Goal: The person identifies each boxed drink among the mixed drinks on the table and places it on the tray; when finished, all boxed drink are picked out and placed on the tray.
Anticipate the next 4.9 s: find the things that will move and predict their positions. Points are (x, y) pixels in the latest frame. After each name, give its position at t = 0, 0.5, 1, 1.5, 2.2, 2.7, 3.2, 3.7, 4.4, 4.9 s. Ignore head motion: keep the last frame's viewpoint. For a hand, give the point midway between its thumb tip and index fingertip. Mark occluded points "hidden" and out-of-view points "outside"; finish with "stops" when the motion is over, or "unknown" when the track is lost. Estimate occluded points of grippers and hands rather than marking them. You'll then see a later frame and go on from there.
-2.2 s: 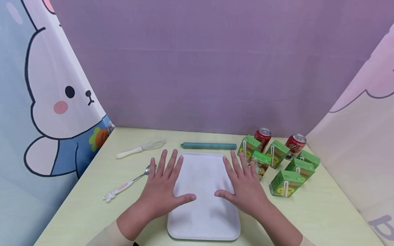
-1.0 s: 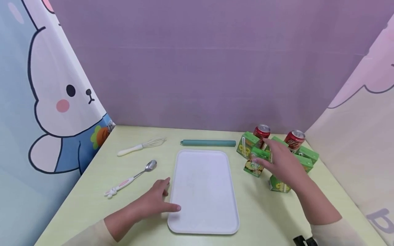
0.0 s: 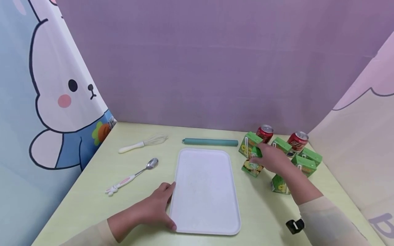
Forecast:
green juice box: (254, 163) (227, 151) (196, 150) stops
green juice box: (249, 144) (249, 144) (249, 144) (249, 144) (249, 144) (249, 144) (248, 147) (247, 147) (224, 149) (218, 153)
right hand: (252, 153) (225, 146) (193, 145) (187, 143) (196, 132) (235, 123) (246, 133) (244, 137) (218, 143) (210, 148)

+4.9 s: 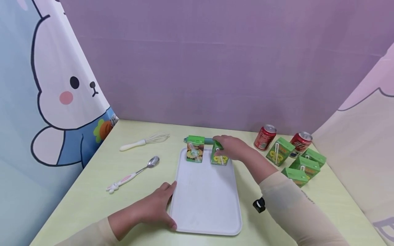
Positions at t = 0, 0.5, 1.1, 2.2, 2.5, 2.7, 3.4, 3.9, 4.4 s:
green juice box: (296, 177) (296, 177) (296, 177) (287, 185) (280, 184) (274, 184) (227, 168) (197, 168) (193, 168)
right hand: (212, 147) (212, 146) (246, 146) (282, 177) (275, 175) (270, 173) (223, 160) (190, 160) (184, 161)

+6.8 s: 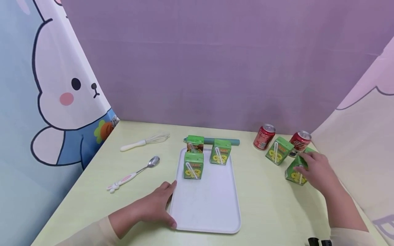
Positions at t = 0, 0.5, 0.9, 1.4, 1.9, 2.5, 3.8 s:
green juice box: (298, 170) (294, 175) (278, 172) (246, 167) (221, 169) (218, 170) (222, 167)
right hand: (295, 161) (289, 163) (275, 162) (240, 159) (215, 163) (210, 162) (271, 134)

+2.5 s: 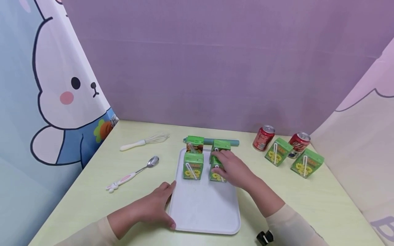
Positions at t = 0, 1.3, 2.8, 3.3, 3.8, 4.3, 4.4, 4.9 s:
green juice box: (278, 152) (275, 153) (267, 154) (250, 153) (215, 173) (192, 187) (191, 189) (190, 190)
right hand: (210, 162) (270, 134) (264, 143) (246, 145) (208, 166) (184, 182) (182, 183) (180, 183)

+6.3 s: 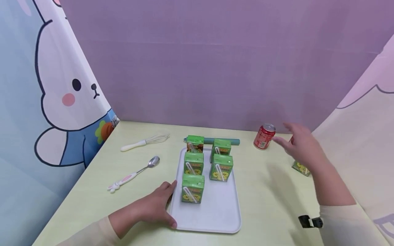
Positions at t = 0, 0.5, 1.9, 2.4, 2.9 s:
green juice box: (302, 167) (302, 167) (290, 163) (268, 160) (240, 176)
right hand: (276, 131) (308, 140) (289, 153) (269, 155) (242, 170)

